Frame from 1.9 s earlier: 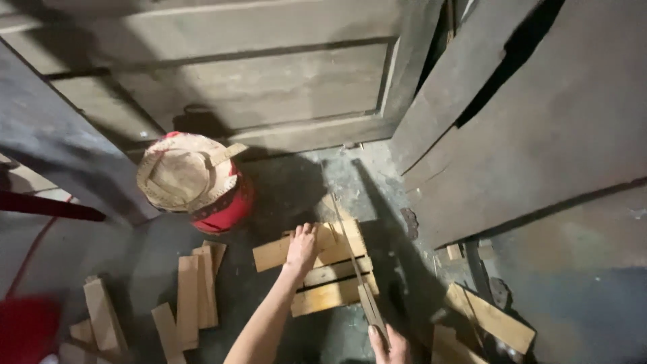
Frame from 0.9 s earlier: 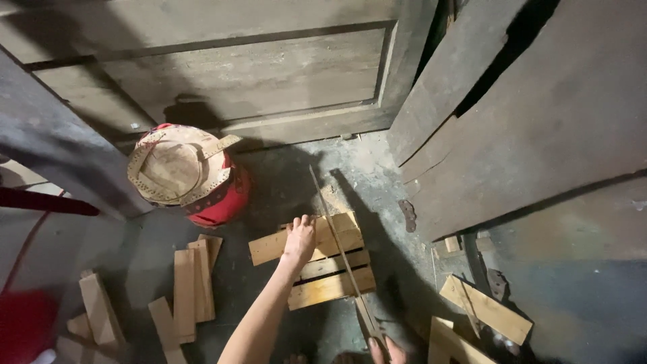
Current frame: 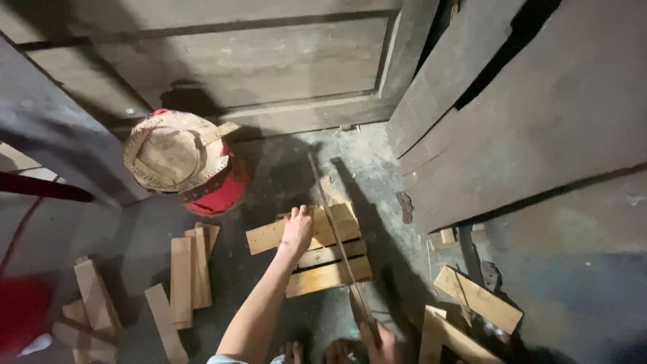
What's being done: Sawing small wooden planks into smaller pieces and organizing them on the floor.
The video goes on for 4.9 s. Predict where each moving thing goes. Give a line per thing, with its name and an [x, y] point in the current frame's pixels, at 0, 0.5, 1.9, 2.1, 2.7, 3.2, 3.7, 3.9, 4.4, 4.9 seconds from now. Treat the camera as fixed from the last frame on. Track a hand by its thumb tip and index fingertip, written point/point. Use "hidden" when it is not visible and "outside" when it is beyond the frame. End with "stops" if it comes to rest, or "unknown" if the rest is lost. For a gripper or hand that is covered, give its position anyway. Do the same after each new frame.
hand saw with wooden handle: [341, 246] [339, 253] [338, 252] [332, 236] [353, 230] [336, 250] [329, 239] [331, 251] [337, 238] [340, 234]
left hand: [307, 227]/[310, 213] [309, 231]/[311, 210] [308, 232]/[311, 210] [306, 231]/[309, 210] [303, 235]/[309, 211] [305, 234]/[310, 214] [303, 236]/[311, 216] [304, 232]/[309, 210] [264, 263]/[267, 299] [288, 271]/[303, 297]
right hand: [363, 324]/[363, 340] [361, 331]/[362, 331] [361, 323]/[366, 323] [354, 304]/[349, 311] [372, 309]/[374, 325] [363, 330]/[360, 340] [354, 312]/[355, 328] [362, 330]/[363, 342] [354, 311]/[365, 310] [360, 317]/[372, 304]

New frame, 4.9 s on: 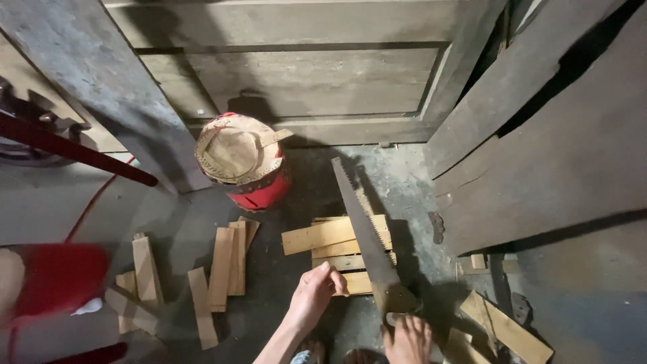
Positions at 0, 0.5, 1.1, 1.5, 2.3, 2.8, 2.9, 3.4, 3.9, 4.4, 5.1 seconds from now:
left hand: [328, 264]/[341, 290] [353, 284]/[363, 279] [355, 290]/[364, 283] [351, 295]/[371, 278] [366, 303]/[375, 267] [360, 296]/[374, 265] [359, 294]/[373, 268] [365, 299]/[372, 258] [372, 299]/[370, 254] [374, 306]/[372, 262] [334, 248]/[332, 225]
right hand: [384, 326]/[397, 315] [364, 282]/[357, 273] [364, 281]/[359, 284] [365, 283]/[366, 277] [363, 278]/[360, 272] [365, 277]/[363, 265] [366, 274]/[364, 265] [366, 268]/[362, 258] [370, 265]/[359, 254] [369, 270]/[365, 265] [376, 333]/[397, 316]

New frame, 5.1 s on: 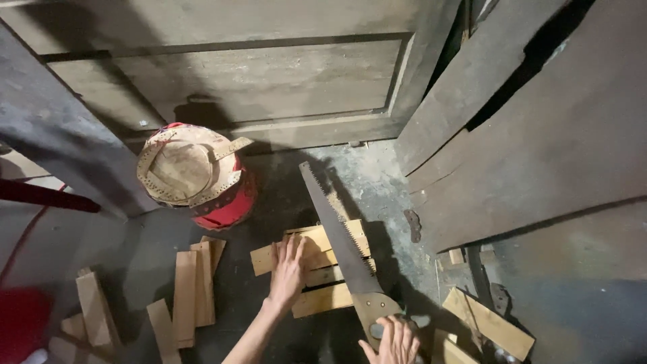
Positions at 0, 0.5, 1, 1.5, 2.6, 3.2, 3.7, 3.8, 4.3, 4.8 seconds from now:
hand saw with wooden handle: [347, 251] [358, 259] [346, 258] [344, 256] [344, 251] [348, 264] [345, 245] [343, 247] [348, 261] [350, 267]
left hand: [309, 261]/[304, 237] [308, 257]/[301, 231] [319, 251]/[309, 227] [310, 251]/[308, 226] [312, 250]/[315, 234] [311, 248]/[317, 225] [311, 249]/[315, 227] [315, 251]/[314, 227] [309, 251]/[314, 228] [319, 256]/[315, 224]
right hand: [361, 344]/[381, 324] [381, 343]/[392, 324] [369, 335]/[379, 325] [367, 330]/[373, 349] [363, 320]/[365, 341] [368, 326]/[370, 345] [362, 310]/[366, 334] [363, 317]/[365, 338] [369, 345]/[370, 345] [377, 355]/[370, 339]

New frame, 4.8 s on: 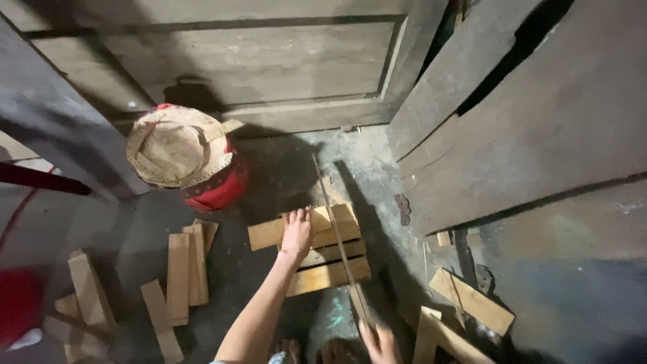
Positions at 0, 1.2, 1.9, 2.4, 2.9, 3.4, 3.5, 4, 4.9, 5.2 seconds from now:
hand saw with wooden handle: [341, 245] [346, 245] [337, 250] [339, 250] [335, 236] [332, 220] [334, 234] [339, 242] [336, 239] [339, 248]
right hand: [364, 327]/[358, 313] [365, 333]/[364, 326] [358, 334]/[367, 333] [362, 334]/[362, 338] [351, 309]/[357, 320] [347, 284]/[350, 305] [350, 294]/[354, 313] [359, 318]/[365, 321] [355, 309]/[359, 330] [365, 329]/[370, 338]

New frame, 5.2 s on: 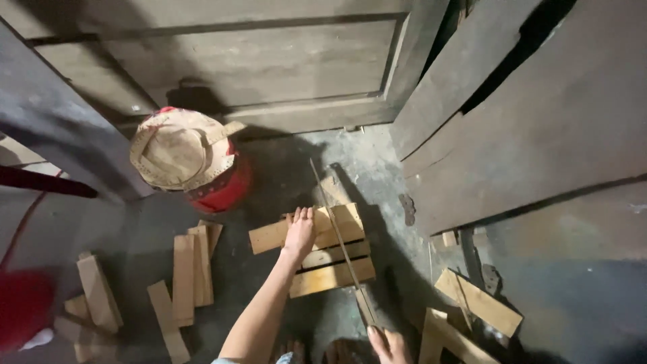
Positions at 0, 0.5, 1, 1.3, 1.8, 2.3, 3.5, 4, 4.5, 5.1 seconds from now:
hand saw with wooden handle: [344, 249] [342, 244] [340, 226] [342, 242] [339, 230] [341, 241] [370, 249] [352, 250] [347, 250] [346, 251]
thin light wooden plank: [290, 232] [292, 232] [293, 231] [293, 235] [295, 232] [293, 234] [299, 237] [291, 251] stops
left hand: [317, 231]/[312, 208] [311, 230]/[313, 210] [310, 228]/[314, 207] [311, 230]/[314, 209] [315, 231]/[314, 210] [317, 231]/[313, 210] [321, 246]/[316, 218] [321, 261]/[324, 253] [300, 249]/[305, 265] [317, 255]/[317, 268]
right hand: [372, 331]/[376, 340] [364, 317]/[368, 331] [358, 292]/[363, 311] [363, 309]/[365, 326] [358, 296]/[362, 314] [365, 325]/[365, 324] [388, 336]/[387, 330] [368, 330]/[369, 324] [366, 330]/[368, 326] [366, 331]/[365, 329]

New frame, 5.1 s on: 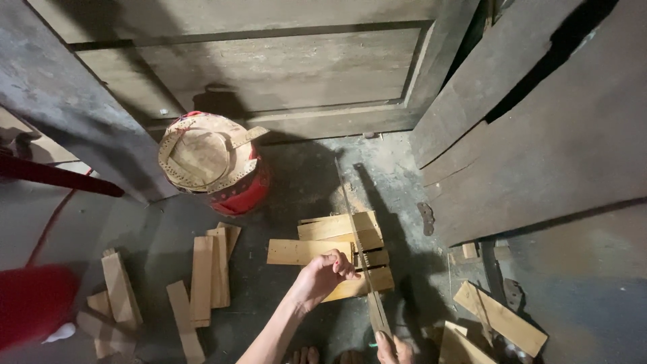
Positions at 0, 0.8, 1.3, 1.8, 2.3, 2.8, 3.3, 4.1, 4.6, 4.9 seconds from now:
hand saw with wooden handle: [362, 257] [362, 256] [359, 255] [360, 256] [357, 248] [353, 237] stops
left hand: [337, 258]/[336, 271] [345, 263]/[352, 271] [353, 266]/[347, 237] [363, 277]/[356, 238] [362, 276]/[340, 234] [386, 306]/[383, 255] [379, 306]/[384, 264] [379, 307]/[379, 259] [376, 301]/[374, 252] [362, 291]/[361, 248]
right hand: [381, 339]/[380, 337] [382, 341]/[380, 335] [378, 338]/[377, 341] [381, 344]/[389, 340] [380, 350]/[386, 327] [378, 268]/[368, 251] [373, 269]/[367, 264] [372, 270]/[364, 256] [369, 271]/[367, 242] [353, 270]/[350, 245]

